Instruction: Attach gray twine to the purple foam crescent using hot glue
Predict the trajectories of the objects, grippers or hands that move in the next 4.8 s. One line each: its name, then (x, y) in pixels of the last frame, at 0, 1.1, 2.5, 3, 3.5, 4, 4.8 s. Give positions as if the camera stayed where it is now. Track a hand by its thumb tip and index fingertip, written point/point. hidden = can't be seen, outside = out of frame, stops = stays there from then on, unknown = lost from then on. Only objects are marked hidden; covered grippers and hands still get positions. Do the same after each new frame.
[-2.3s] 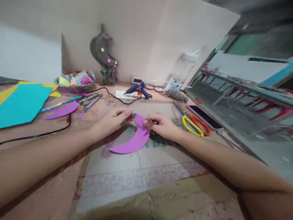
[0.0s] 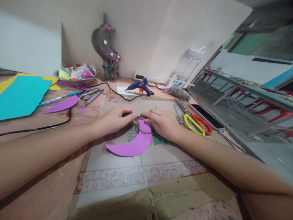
purple foam crescent: (139, 145) (137, 142) (138, 141) (138, 143) (137, 142) (138, 142) (137, 138)
blue hot glue gun: (140, 85) (140, 85) (140, 85) (140, 85) (140, 85) (140, 85) (157, 78)
slim metal tweezers: (143, 117) (151, 118) (151, 117) (143, 107) (111, 92) (100, 100) (100, 100)
left hand: (137, 115)/(133, 123) (139, 115)/(138, 118) (138, 114)/(137, 120) (138, 115)/(138, 121) (138, 115)/(138, 120) (139, 115)/(137, 120) (136, 111)/(134, 117)
right hand: (144, 120)/(141, 115) (146, 122)/(144, 123) (145, 119)/(144, 120) (148, 111)/(141, 101) (116, 93)/(109, 91) (147, 92)/(150, 85) (151, 88)/(150, 90)

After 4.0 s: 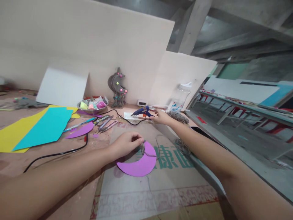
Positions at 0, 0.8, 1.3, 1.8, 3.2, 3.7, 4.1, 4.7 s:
purple foam crescent: (145, 166) (143, 162) (142, 160) (141, 158) (141, 160) stops
gray twine strand: (146, 153) (144, 148) (142, 146) stops
blue hot glue gun: (144, 111) (157, 108) (163, 133) (163, 137) stops
left hand: (144, 139)/(143, 144) (142, 136)/(140, 141) (140, 135)/(138, 140) stops
right hand: (149, 117)/(151, 111) (152, 115)/(152, 116) (162, 136)/(161, 144) (159, 140)/(160, 148) (158, 140)/(162, 147) (158, 140)/(160, 145) (158, 140)/(160, 144) (159, 140)/(158, 141)

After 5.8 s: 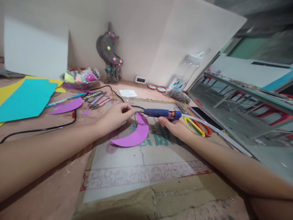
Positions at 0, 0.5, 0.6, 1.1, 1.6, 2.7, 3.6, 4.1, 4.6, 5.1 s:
blue hot glue gun: (163, 114) (162, 115) (163, 115) (162, 114) (167, 112) (141, 87) (144, 89) (143, 90) (142, 86) (145, 84)
right hand: (158, 117)/(160, 122) (158, 118)/(161, 125) (159, 118)/(163, 126) (158, 116)/(163, 125) (162, 115)/(163, 124) (142, 90)/(143, 91) (157, 89)/(157, 91) (147, 89)/(147, 90) (145, 90)/(145, 89) (148, 91)/(148, 89)

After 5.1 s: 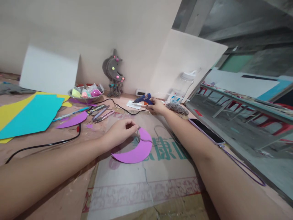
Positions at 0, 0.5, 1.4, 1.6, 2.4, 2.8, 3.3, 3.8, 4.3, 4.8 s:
purple foam crescent: (141, 153) (141, 152) (140, 152) (140, 152) (141, 153) (141, 154) (141, 157) (142, 159) (143, 161) (143, 164)
gray twine strand: (141, 139) (140, 139) (144, 127) (145, 126) (143, 129) (142, 127) (142, 128) stops
left hand: (138, 127)/(136, 133) (139, 127)/(136, 132) (138, 126)/(136, 131) (138, 127)/(136, 132) (139, 128)/(137, 133) (139, 129)/(137, 134) (139, 130)/(137, 135) (140, 132)/(139, 137) (141, 134)/(140, 138) (142, 135)/(140, 139)
right hand: (147, 104)/(148, 102) (150, 110)/(150, 108) (149, 126)/(149, 129) (151, 123)/(151, 125) (144, 133)/(139, 123) (145, 130)/(145, 130) stops

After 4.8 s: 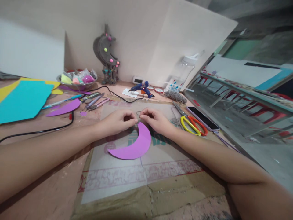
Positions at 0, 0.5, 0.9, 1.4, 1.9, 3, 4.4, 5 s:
purple foam crescent: (139, 149) (140, 150) (139, 135) (143, 136) (143, 137) (142, 138) (138, 142) (137, 144)
gray twine strand: (139, 116) (139, 116) (139, 109) (139, 109) (139, 110) (138, 111) (138, 115) (138, 115)
left hand: (138, 121)/(136, 125) (138, 121)/(136, 125) (134, 110)/(133, 115) (135, 110)/(136, 113) (135, 112)/(137, 115) (135, 111)/(135, 117) (136, 115)/(134, 122) (137, 117)/(134, 123)
right hand: (140, 116)/(140, 118) (140, 116)/(140, 118) (147, 106)/(146, 109) (143, 111)/(147, 119) (143, 111)/(147, 119) (142, 113)/(145, 121) (142, 114)/(138, 108) (141, 116)/(140, 117)

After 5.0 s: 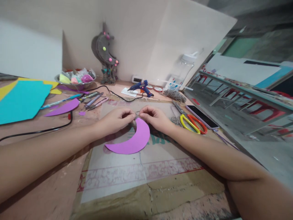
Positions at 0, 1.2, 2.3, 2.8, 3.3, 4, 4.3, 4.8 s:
purple foam crescent: (137, 143) (139, 138) (134, 139) (134, 140) (134, 142) (136, 141) (133, 147) (134, 149)
slim metal tweezers: (100, 103) (100, 103) (100, 103) (100, 103) (94, 106) (150, 108) (145, 119) (145, 120)
right hand: (140, 115)/(140, 115) (145, 108)/(145, 113) (139, 116)/(143, 124) (119, 100)/(110, 98) (90, 98)/(93, 97) (149, 114)/(143, 103) (148, 120)/(141, 115) (148, 121)/(143, 117)

